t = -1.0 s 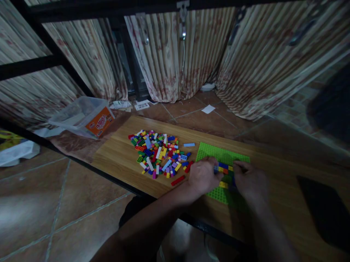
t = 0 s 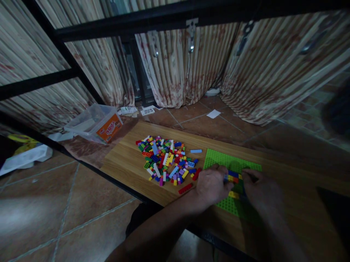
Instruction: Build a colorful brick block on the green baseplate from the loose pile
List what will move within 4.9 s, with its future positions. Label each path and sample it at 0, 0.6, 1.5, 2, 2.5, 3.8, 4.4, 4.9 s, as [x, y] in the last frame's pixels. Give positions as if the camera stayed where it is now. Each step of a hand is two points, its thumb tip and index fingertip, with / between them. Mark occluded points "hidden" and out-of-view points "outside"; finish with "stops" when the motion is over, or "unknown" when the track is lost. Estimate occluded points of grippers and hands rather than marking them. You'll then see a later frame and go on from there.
dark blue rectangular brick: [178, 144] [178, 144] [178, 144] [178, 144] [178, 144] [206, 150] [203, 149] [213, 157]
left hand: [233, 185]/[227, 175] [233, 185]/[227, 175] [221, 169]/[220, 163] [176, 146]/[177, 144] [178, 145]/[181, 143] [208, 152]/[208, 149] [204, 150]/[204, 147] [214, 160]/[216, 154]
right hand: [244, 174]/[242, 173] [244, 174]/[242, 173] [243, 173]/[241, 173] [241, 172]/[238, 172] [242, 171]/[239, 171] [224, 167]/[218, 165] [192, 179]/[186, 179] [222, 166]/[220, 159]

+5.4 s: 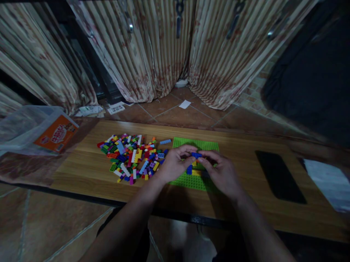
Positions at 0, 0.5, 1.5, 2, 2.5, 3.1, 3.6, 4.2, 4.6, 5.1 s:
dark blue rectangular brick: [196, 155] [201, 164] [201, 165] [201, 165] [201, 164] [203, 165] [202, 167] [204, 168] [203, 169] [201, 167]
left hand: [196, 159]/[199, 152] [189, 158]/[193, 153] [190, 159]/[195, 154] [194, 163]/[198, 156] [186, 159]/[194, 156] [186, 160]/[194, 157] [188, 160]/[195, 157] [199, 165]/[196, 155] [199, 166]/[196, 155] [189, 156]/[191, 151]
right hand: [200, 158]/[197, 154] [204, 166]/[202, 163] [211, 161]/[208, 159] [207, 163]/[206, 161] [204, 165]/[200, 163] [203, 167]/[201, 166] [203, 166]/[200, 167] [210, 163]/[210, 164] [210, 163]/[208, 165] [200, 169]/[198, 167]

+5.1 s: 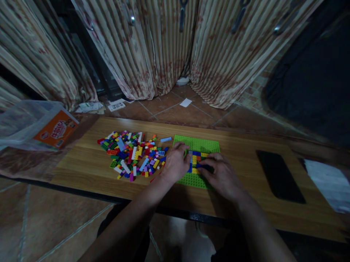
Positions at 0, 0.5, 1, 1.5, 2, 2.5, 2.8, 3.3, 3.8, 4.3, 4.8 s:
dark blue rectangular brick: [201, 165] [202, 162] [169, 171] [164, 170] stops
small light blue brick: [161, 153] [161, 153] [161, 153] [160, 150] [167, 146] [191, 154] [204, 161] [203, 167] [203, 168] stops
left hand: [189, 154]/[192, 149] [183, 150]/[186, 145] [156, 134]/[158, 130] [159, 153]/[165, 150] [168, 150]/[171, 149] [194, 154]/[193, 159] [193, 158]/[196, 161] [197, 169]/[203, 173] [198, 170]/[203, 170] [197, 170]/[206, 170] [199, 171]/[206, 172]
right hand: [200, 167]/[198, 165] [200, 164]/[199, 162] [168, 174]/[163, 174] [168, 164]/[164, 165] [180, 158]/[174, 157] [192, 158]/[190, 151] [205, 165]/[203, 160] [204, 171]/[201, 165] [209, 164]/[206, 163] [206, 168]/[206, 167] [207, 168]/[206, 167]

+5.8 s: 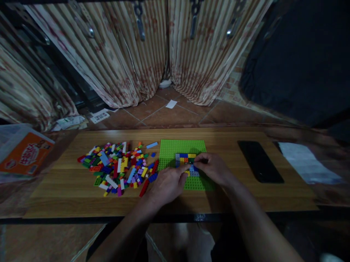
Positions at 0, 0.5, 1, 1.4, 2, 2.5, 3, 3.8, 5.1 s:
left hand: [186, 174]/[191, 166] [188, 176]/[189, 168] [186, 178]/[190, 169] [181, 167]/[183, 161] [157, 150]/[162, 144] [140, 142]/[144, 138] [115, 137]/[119, 133] [85, 140]/[90, 137] [144, 154]/[146, 156]
right hand: [195, 163]/[194, 164] [195, 164]/[194, 163] [195, 164]/[193, 163] [197, 155]/[197, 157] [196, 147]/[197, 149] [163, 173]/[159, 175] [150, 177]/[146, 179] [124, 191]/[117, 182] [142, 158]/[146, 156]

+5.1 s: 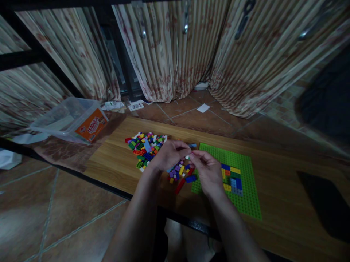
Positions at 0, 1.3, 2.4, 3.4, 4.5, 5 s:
small white brick: [187, 157] [191, 150] [229, 172] [228, 174] [232, 175] [231, 176]
left hand: [191, 152]/[192, 155] [191, 149]/[192, 148] [220, 170]/[225, 171] [221, 174]/[228, 176] [226, 177]/[230, 175] [223, 180]/[226, 178]
right hand: [189, 155]/[190, 154] [189, 160]/[187, 155] [233, 175]/[230, 173] [232, 175]/[231, 174] [238, 175]/[235, 174] [238, 175]/[234, 174]

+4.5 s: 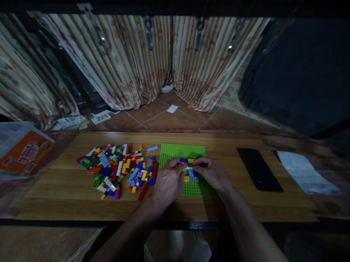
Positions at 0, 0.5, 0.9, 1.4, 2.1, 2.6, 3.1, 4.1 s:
left hand: [183, 171]/[188, 169] [182, 175]/[186, 172] [181, 175]/[185, 173] [180, 177]/[185, 172] [174, 176]/[178, 174] [122, 160]/[128, 155] [114, 164]/[119, 160] [164, 164]/[168, 154]

